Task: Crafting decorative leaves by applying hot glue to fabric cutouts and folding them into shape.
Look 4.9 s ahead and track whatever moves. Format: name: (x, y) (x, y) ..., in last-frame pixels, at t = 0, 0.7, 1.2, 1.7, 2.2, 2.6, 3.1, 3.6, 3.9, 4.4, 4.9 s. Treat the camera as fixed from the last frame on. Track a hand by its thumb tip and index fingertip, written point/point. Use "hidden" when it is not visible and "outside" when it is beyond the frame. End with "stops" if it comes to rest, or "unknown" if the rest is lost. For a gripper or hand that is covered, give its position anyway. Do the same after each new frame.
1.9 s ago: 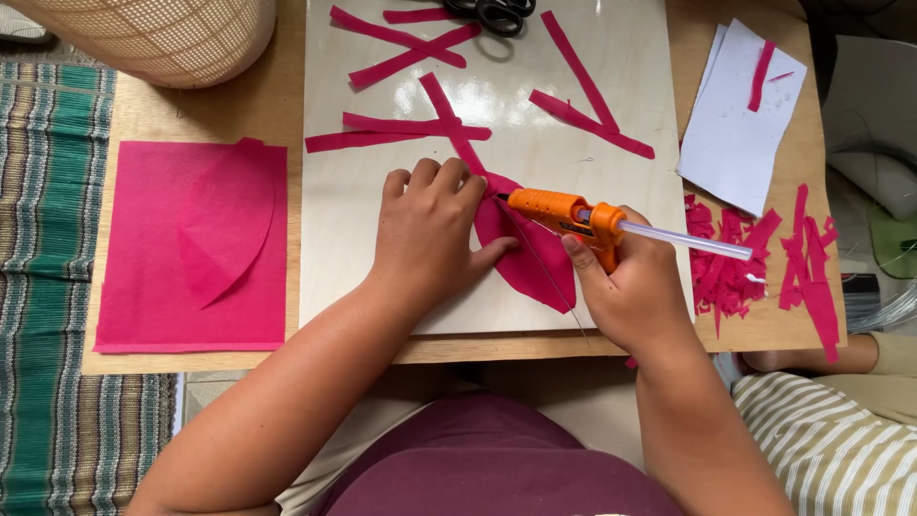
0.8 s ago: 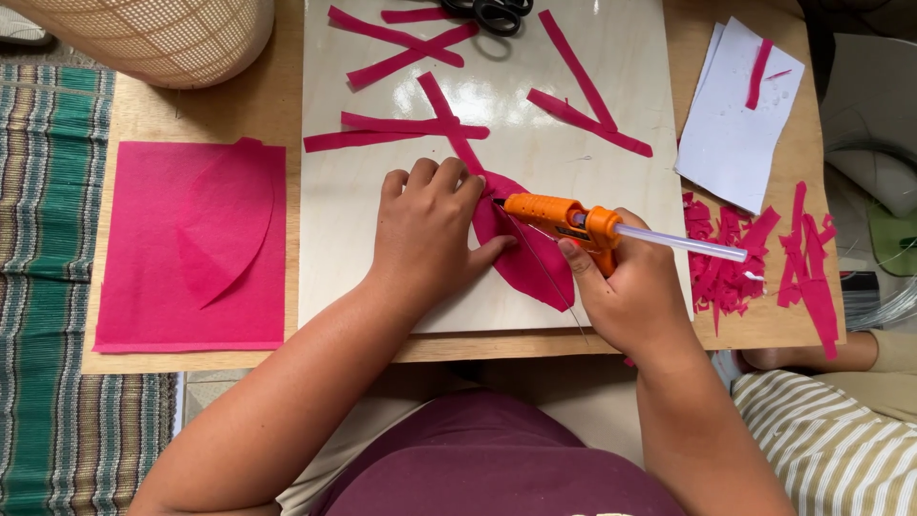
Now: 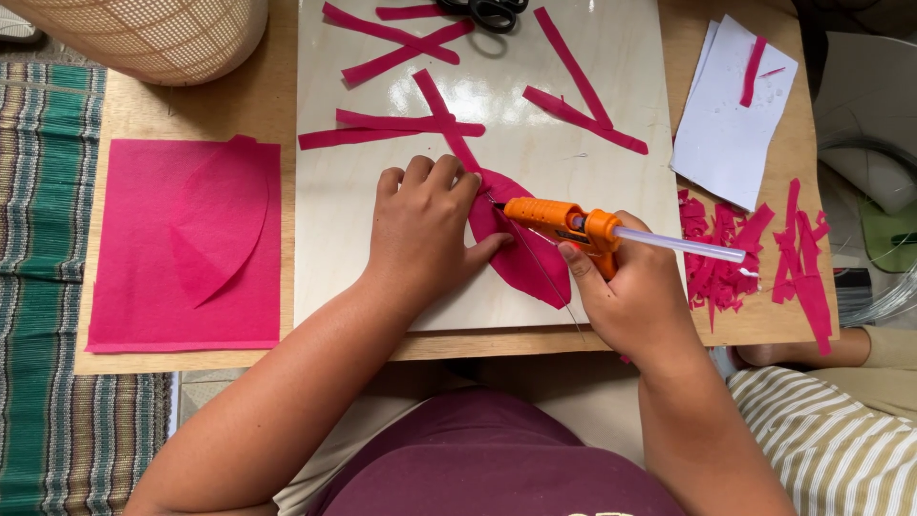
orange hot glue gun: (573, 225) (578, 232) (585, 231) (589, 236) (583, 244) (592, 240) (597, 242) (578, 262) (719, 213) (701, 181) (696, 183)
left hand: (494, 238)/(473, 187) (495, 239)/(474, 187) (495, 239)/(471, 187) (496, 239)/(473, 186) (496, 239)/(473, 186) (496, 241)/(473, 186) (504, 254)/(476, 187) (503, 252)/(475, 187) (515, 260)/(472, 189) (510, 265)/(471, 192) (489, 261)/(465, 176)
right hand: (566, 234)/(584, 248) (571, 246)/(592, 260) (575, 244)/(600, 262) (582, 254)/(605, 270) (577, 258)/(600, 271) (588, 256)/(608, 270) (589, 257)/(614, 274) (585, 284)/(602, 270) (716, 235)/(739, 214) (697, 221)/(745, 182) (509, 184)/(511, 171)

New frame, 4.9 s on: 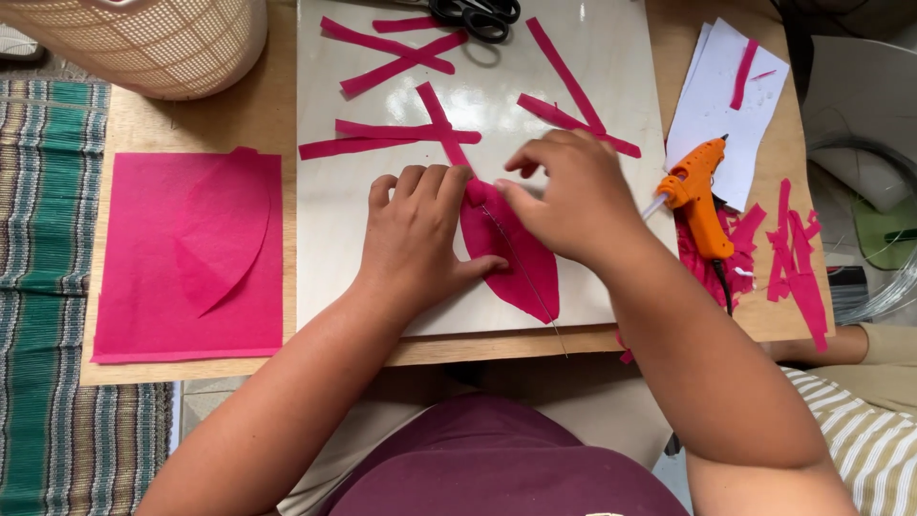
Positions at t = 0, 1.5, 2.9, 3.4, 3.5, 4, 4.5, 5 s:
narrow pink fabric strip: (443, 129) (527, 258) (521, 268) (519, 274) (520, 276) (514, 258) stops
left hand: (489, 264)/(463, 182) (489, 263)/(476, 203) (485, 250)/(478, 211) (475, 243)/(477, 215) stops
right hand: (507, 188)/(509, 176) (506, 235)/(509, 237) (509, 246)/(517, 252) (513, 258)/(516, 258) (522, 257)/(521, 259) (572, 243)/(509, 222) (557, 227)/(512, 226) (571, 241)/(522, 205)

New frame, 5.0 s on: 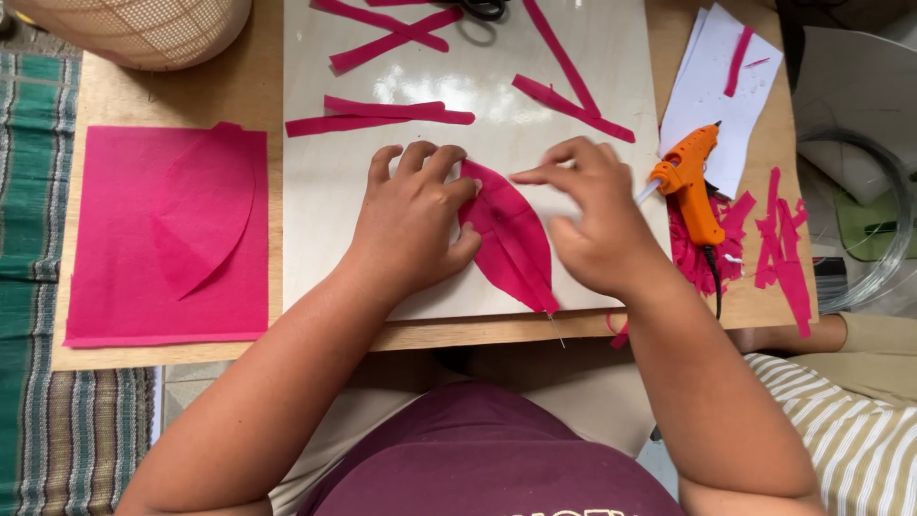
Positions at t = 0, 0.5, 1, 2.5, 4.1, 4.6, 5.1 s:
left hand: (461, 228)/(470, 196) (487, 240)/(468, 185) (486, 239)/(469, 186) (491, 251)/(464, 188) (497, 258)/(455, 196) (486, 253)/(461, 186) (496, 255)/(460, 193)
right hand: (566, 224)/(517, 187) (556, 303)/(562, 281) (570, 306)/(567, 300) (604, 192)/(589, 148) (706, 106)/(715, 109) unknown

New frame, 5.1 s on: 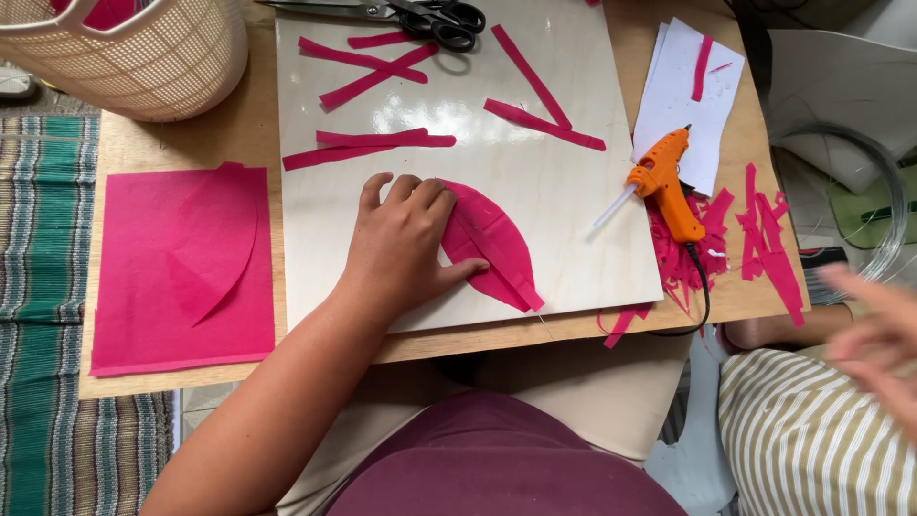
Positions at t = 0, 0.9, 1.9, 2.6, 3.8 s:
pink fabric leaf with wire stem: (489, 245) (489, 244) (485, 243) (485, 243) (458, 188)
left hand: (483, 267)/(444, 211) (485, 266)/(443, 212) (473, 263)/(445, 203) (473, 263)/(446, 204) (576, 281)/(581, 273)
right hand: (832, 373)/(787, 295) (688, 364)/(637, 319) (545, 242)/(488, 254) (530, 222)/(480, 229) (540, 314)/(532, 310)

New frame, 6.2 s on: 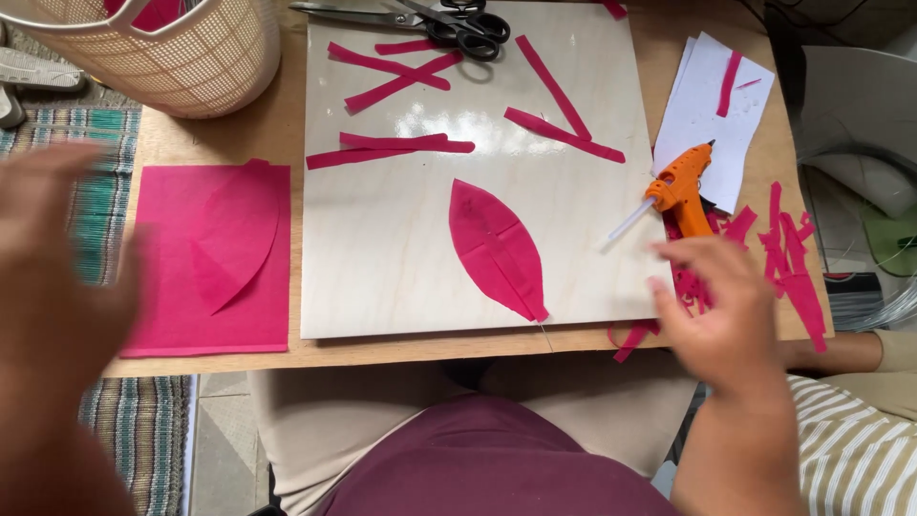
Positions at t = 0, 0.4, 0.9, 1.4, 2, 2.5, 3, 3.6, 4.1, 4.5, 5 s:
orange hot glue gun: (681, 185) (681, 185) (681, 185) (681, 185) (681, 185) (681, 185) (681, 185) (681, 185) (679, 182) (686, 175) (706, 192)
pink fabric leaf with wire stem: (497, 249) (506, 249) (503, 248) (503, 253) (491, 252) (499, 251) (498, 251) (497, 231) stops
narrow pink fabric strip: (503, 257) (511, 270) (495, 259) (484, 214) (459, 173) (474, 150) stops
right hand: (658, 279)/(652, 248) (556, 318)/(547, 304) (541, 287)/(539, 285) (529, 257)/(526, 238) (507, 262)/(496, 249) (491, 267)/(505, 237) (494, 266)/(506, 235) (701, 239)/(707, 204) (688, 235)/(719, 192) (692, 228)/(722, 191) (696, 226)/(682, 203)

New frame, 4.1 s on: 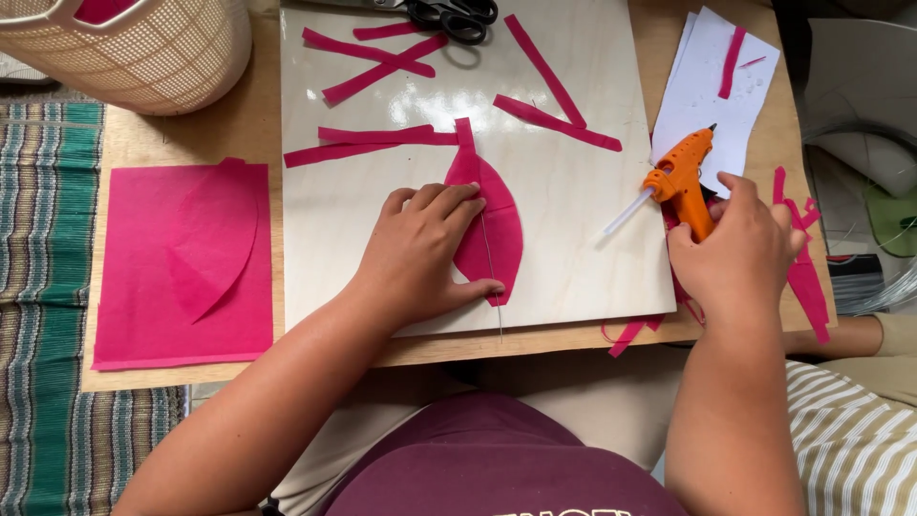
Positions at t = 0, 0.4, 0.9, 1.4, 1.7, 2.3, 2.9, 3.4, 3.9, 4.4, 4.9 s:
orange hot glue gun: (681, 172) (688, 164) (714, 186) (567, 234) (560, 236) (556, 235) (562, 234) (559, 241) (559, 248) (564, 250) (562, 260)
left hand: (500, 291)/(479, 203) (500, 292)/(477, 203) (500, 294)/(478, 185) (500, 294)/(473, 155) (502, 294)/(475, 157) stops
right hand: (689, 227)/(722, 181) (694, 219)/(726, 180) (699, 222)/(684, 196) (571, 256)/(564, 255) (563, 256)/(559, 255) (558, 257)/(580, 287) (563, 255)/(586, 288) (562, 263)/(587, 297) (563, 270)/(583, 290) (568, 273)/(597, 308) (567, 282)/(596, 318)

